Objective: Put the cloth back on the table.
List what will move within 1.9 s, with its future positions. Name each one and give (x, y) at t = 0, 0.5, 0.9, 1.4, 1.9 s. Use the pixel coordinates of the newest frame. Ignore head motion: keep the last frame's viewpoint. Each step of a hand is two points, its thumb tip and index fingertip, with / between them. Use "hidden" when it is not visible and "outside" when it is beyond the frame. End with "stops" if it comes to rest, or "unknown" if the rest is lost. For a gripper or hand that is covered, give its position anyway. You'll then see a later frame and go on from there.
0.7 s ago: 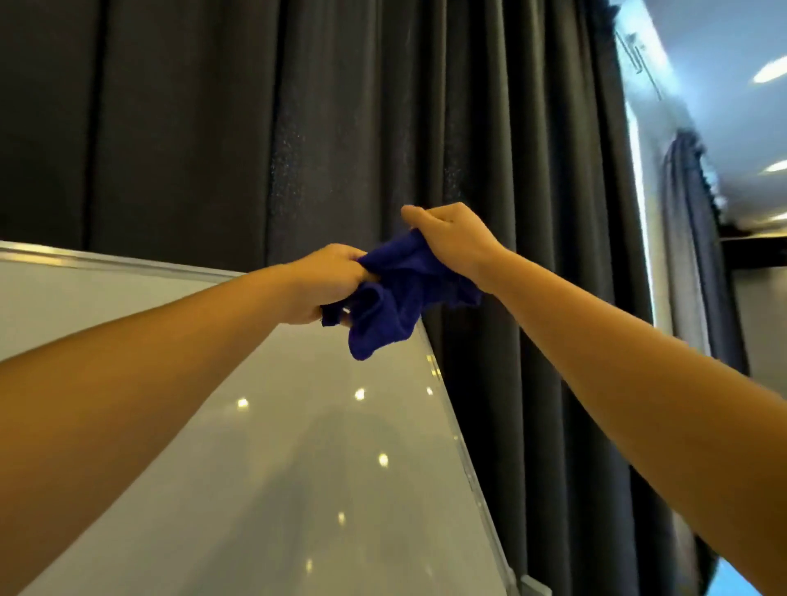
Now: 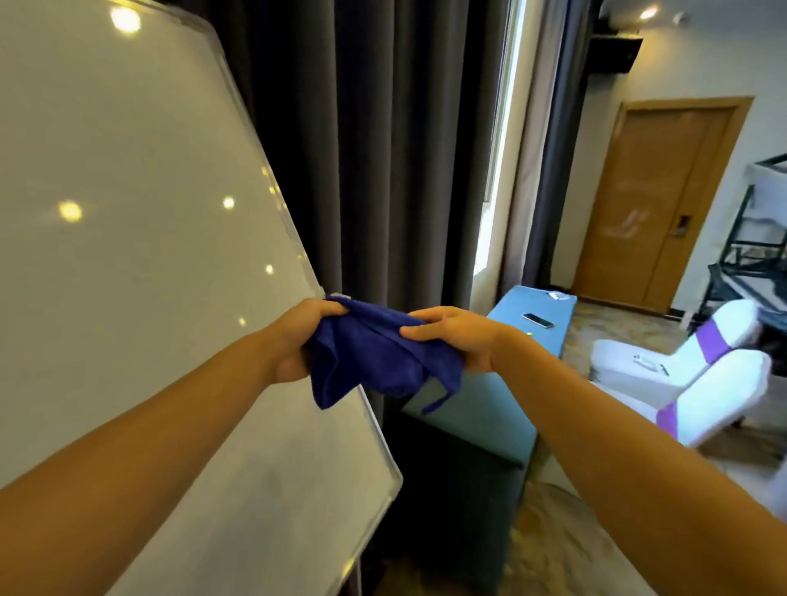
dark blue cloth: (379, 353) (537, 441) (544, 426) (525, 428) (522, 424)
left hand: (348, 314)/(358, 319) (499, 413)/(508, 417) (526, 392)/(524, 410) (496, 413)/(496, 435) (495, 425)/(497, 433)
right hand: (401, 335)/(392, 334) (593, 424)/(567, 423) (573, 429)/(573, 428) (541, 397)/(544, 408) (520, 393)/(525, 402)

